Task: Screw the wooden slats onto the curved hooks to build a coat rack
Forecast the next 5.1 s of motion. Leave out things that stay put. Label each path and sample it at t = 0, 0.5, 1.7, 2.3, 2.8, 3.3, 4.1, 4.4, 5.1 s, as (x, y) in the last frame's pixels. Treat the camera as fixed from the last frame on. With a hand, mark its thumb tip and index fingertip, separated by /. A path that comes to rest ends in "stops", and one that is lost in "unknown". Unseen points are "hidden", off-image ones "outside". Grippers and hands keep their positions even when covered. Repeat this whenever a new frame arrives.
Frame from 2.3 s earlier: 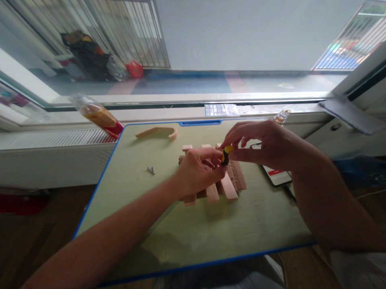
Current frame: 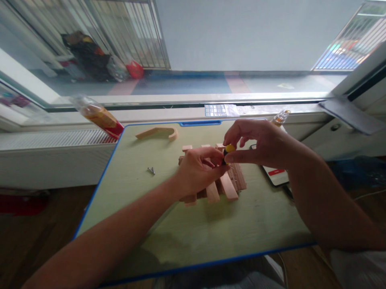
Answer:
right hand: (225, 161)/(228, 149) (227, 160)/(226, 154) (225, 161)/(226, 155) (223, 162)/(229, 150) (229, 162)/(223, 155) (226, 163)/(229, 153) (229, 162)/(227, 155) (228, 163)/(231, 154) (232, 163)/(224, 154)

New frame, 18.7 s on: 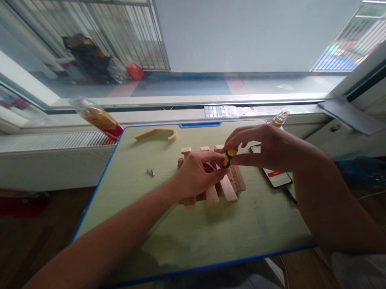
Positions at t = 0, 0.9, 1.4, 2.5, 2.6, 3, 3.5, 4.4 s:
yellow and black screwdriver: (229, 158) (229, 157) (228, 158) (228, 158) (228, 158) (229, 158) (229, 156) (237, 153)
right hand: (232, 165)/(225, 157) (229, 164)/(226, 153) (225, 163)/(227, 158) (229, 166)/(223, 153) (232, 164)/(224, 156) (231, 162)/(231, 157) (228, 161)/(235, 155) (234, 152)/(241, 152)

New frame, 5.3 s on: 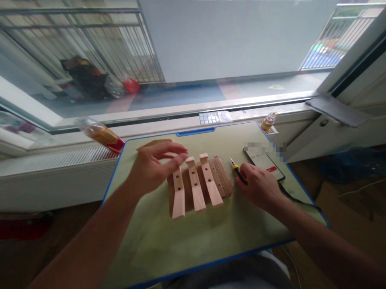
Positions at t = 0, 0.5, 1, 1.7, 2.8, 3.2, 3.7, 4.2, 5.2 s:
curved light wooden hook: (154, 143) (161, 145) (186, 135) (228, 158) (217, 176) (217, 177) (218, 177) (218, 177) (223, 187)
dark wooden rack base with three hooks attached: (198, 185) (198, 185) (198, 185) (198, 185) (195, 183) (195, 183) (195, 183) (194, 183) (197, 197)
left hand: (185, 155)/(186, 151) (155, 147)/(153, 143) (176, 138)/(174, 136) (217, 158)/(218, 143) (177, 164)/(181, 160) (176, 164)/(181, 162) (177, 165)/(181, 163) (177, 164)/(182, 161) (143, 201)/(145, 199)
right hand: (241, 178)/(244, 180) (239, 176)/(245, 175) (235, 161)/(238, 146) (242, 164)/(243, 165) (210, 155)/(210, 155) (209, 156)/(209, 155) (211, 156)/(209, 155) (210, 156)/(209, 154) (245, 188)/(247, 186)

